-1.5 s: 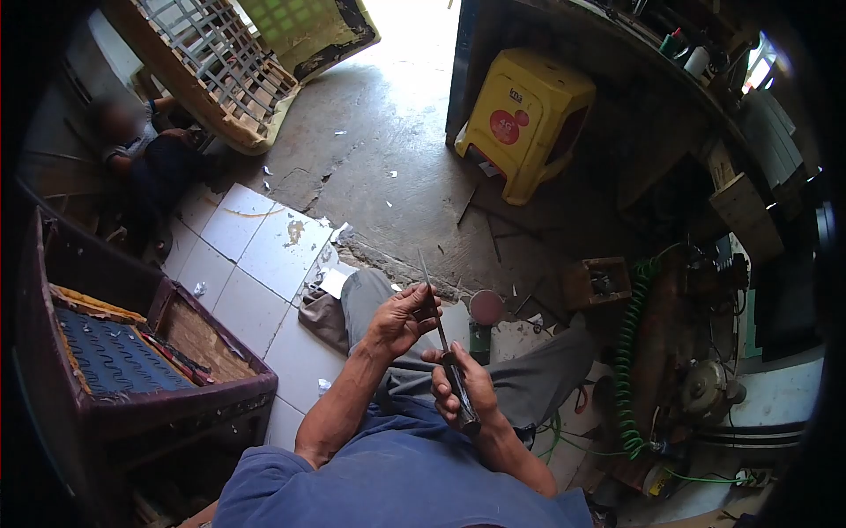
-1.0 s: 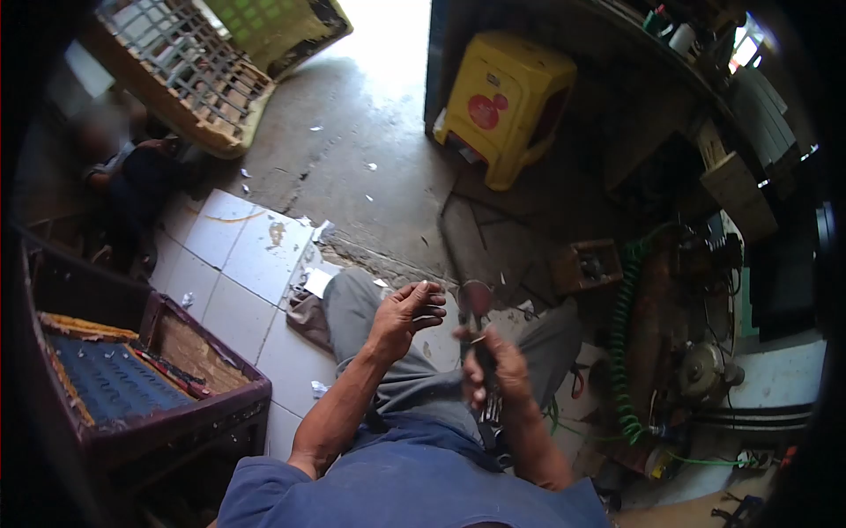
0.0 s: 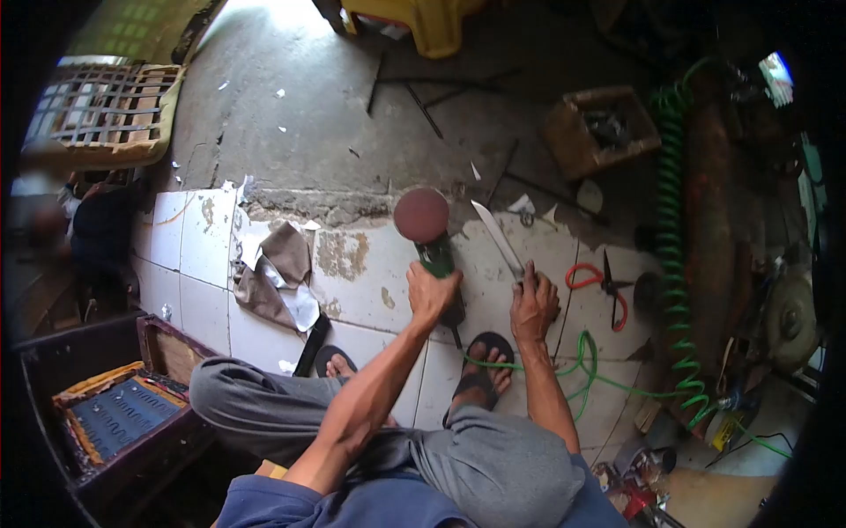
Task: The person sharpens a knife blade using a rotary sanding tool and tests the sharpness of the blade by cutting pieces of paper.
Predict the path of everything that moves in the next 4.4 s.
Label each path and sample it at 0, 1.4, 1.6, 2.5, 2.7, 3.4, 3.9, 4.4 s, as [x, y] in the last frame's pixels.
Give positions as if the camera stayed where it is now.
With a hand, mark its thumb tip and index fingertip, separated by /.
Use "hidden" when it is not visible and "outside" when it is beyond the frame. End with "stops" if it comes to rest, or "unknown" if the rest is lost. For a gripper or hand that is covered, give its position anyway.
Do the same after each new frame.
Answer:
knife with black handle: [506, 252] [510, 279] [503, 298] [485, 294] [482, 295] stops
green rotary sander with red disc: [434, 251] [421, 312] [422, 313] [416, 277] stops
left hand: [456, 270]/[424, 262] [440, 327]/[410, 320] [437, 337]/[407, 327] [423, 335]/[430, 295] [430, 333]/[430, 291] [429, 332]/[431, 293] [433, 330]/[436, 294] [427, 328]/[428, 293]
right hand: [518, 286]/[529, 262] [523, 308]/[535, 294] [514, 329]/[528, 316] [508, 308]/[520, 288] [507, 308]/[517, 288] [504, 307]/[514, 289] [508, 309]/[519, 292] [502, 307]/[512, 290]

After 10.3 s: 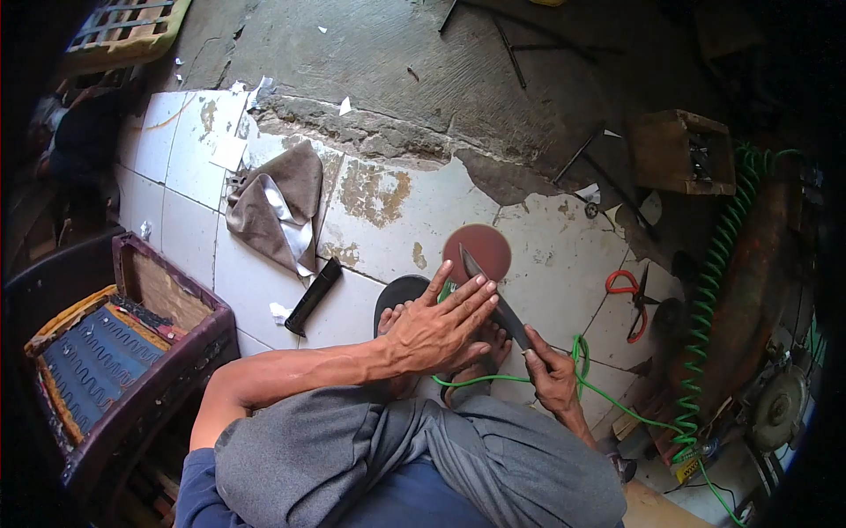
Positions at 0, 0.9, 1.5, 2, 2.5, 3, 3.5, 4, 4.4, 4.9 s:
knife with black handle: [510, 319] [493, 285] [512, 325] [497, 305] [497, 287] [518, 333] [500, 316] [487, 293] [502, 249] [484, 244]
left hand: [482, 343]/[493, 295] [474, 304]/[480, 252] [481, 346]/[493, 299] [472, 320]/[482, 278] [470, 298]/[487, 258] [480, 345]/[494, 312] [467, 314]/[483, 286] [458, 282]/[475, 258] [440, 195]/[469, 176] [451, 190]/[474, 175]
right hand: [527, 353]/[526, 324] [503, 323]/[509, 291] [530, 359]/[528, 330] [509, 341]/[512, 311] [505, 329]/[513, 296] [536, 365]/[535, 336] [514, 349]/[516, 318] [493, 326]/[500, 294] [536, 293]/[515, 246] [522, 276]/[486, 232]

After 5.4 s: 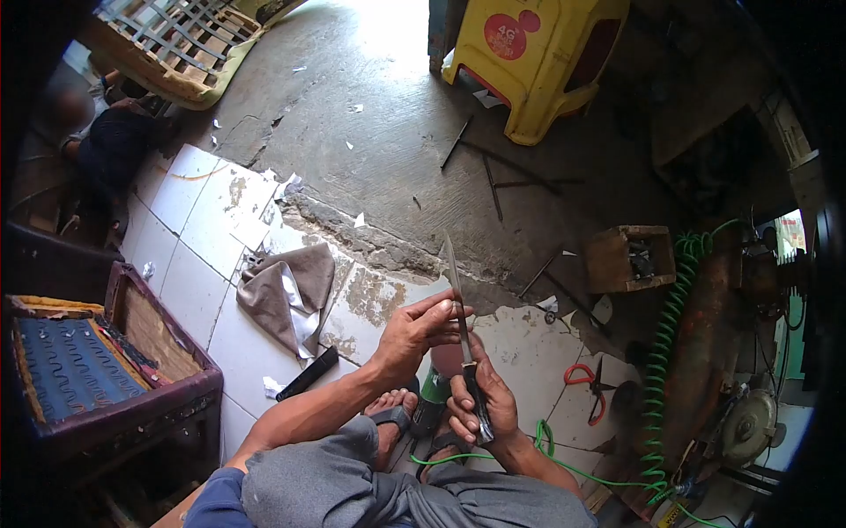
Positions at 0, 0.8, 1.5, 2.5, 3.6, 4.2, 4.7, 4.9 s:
knife with black handle: [464, 337] [476, 340] [495, 381] [497, 388] [486, 385] [491, 401] [494, 416] [486, 387]
left hand: [445, 299]/[455, 290] [444, 295]/[463, 293] [467, 392]/[480, 358] [469, 397]/[480, 365] [456, 386]/[470, 356] [462, 400]/[477, 371] [464, 415]/[482, 389] [455, 384]/[470, 355]
right hand: [488, 359]/[467, 330] [487, 371]/[470, 340] [505, 414]/[505, 391] [505, 422]/[505, 400] [491, 416]/[491, 394] [495, 433]/[498, 410] [493, 447]/[500, 427] [489, 416]/[492, 395]

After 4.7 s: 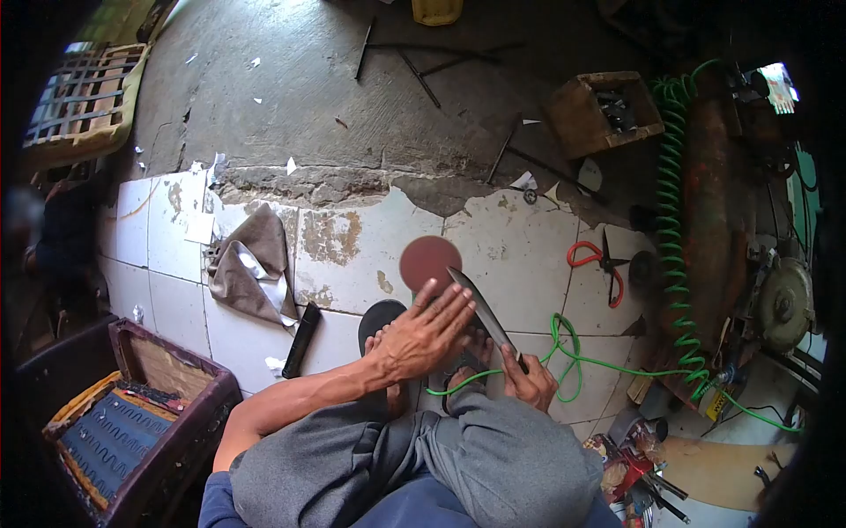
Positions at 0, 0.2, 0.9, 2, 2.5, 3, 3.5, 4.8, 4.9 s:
knife with black handle: [493, 327] [473, 297] [484, 312] [477, 323] [468, 332] [460, 320] [457, 265] [466, 301] [510, 211]
left hand: [460, 335]/[469, 300] [437, 303]/[442, 265] unknown
right hand: [505, 362]/[503, 339] [489, 328]/[481, 304] [498, 345]/[493, 321] [502, 345]/[490, 322] [493, 351]/[482, 327] [478, 342]/[469, 317] [479, 303]/[464, 263] [478, 259]/[445, 228] [510, 249]/[480, 227]

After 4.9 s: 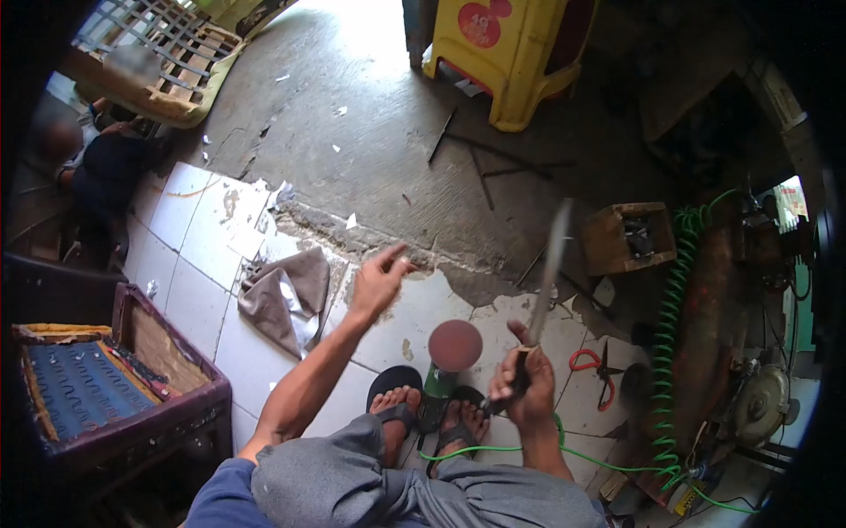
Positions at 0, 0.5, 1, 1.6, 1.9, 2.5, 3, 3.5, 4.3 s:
knife with black handle: [539, 314] [611, 340] [604, 336] [498, 231] [541, 202] [454, 263] [449, 264] [560, 291] [534, 216]
square piece of white paper: [246, 242] [246, 242] [252, 242] [448, 274] [498, 303] [488, 256] [494, 260] [463, 251] [481, 281]
left hand: [406, 257]/[402, 245] [291, 248]/[285, 240] [258, 252]/[248, 245] [415, 267]/[422, 253] [469, 278]/[466, 269] [460, 258]/[456, 245] [465, 265]/[460, 256] [435, 250]/[432, 243] [450, 262]/[449, 259]
right hand: [533, 344]/[512, 322] [574, 353]/[567, 361] [568, 350]/[564, 353] [495, 301]/[515, 293] [501, 280]/[519, 283] [488, 291]/[503, 291] [488, 291]/[502, 291] [556, 318]/[564, 317] [514, 270]/[509, 262]

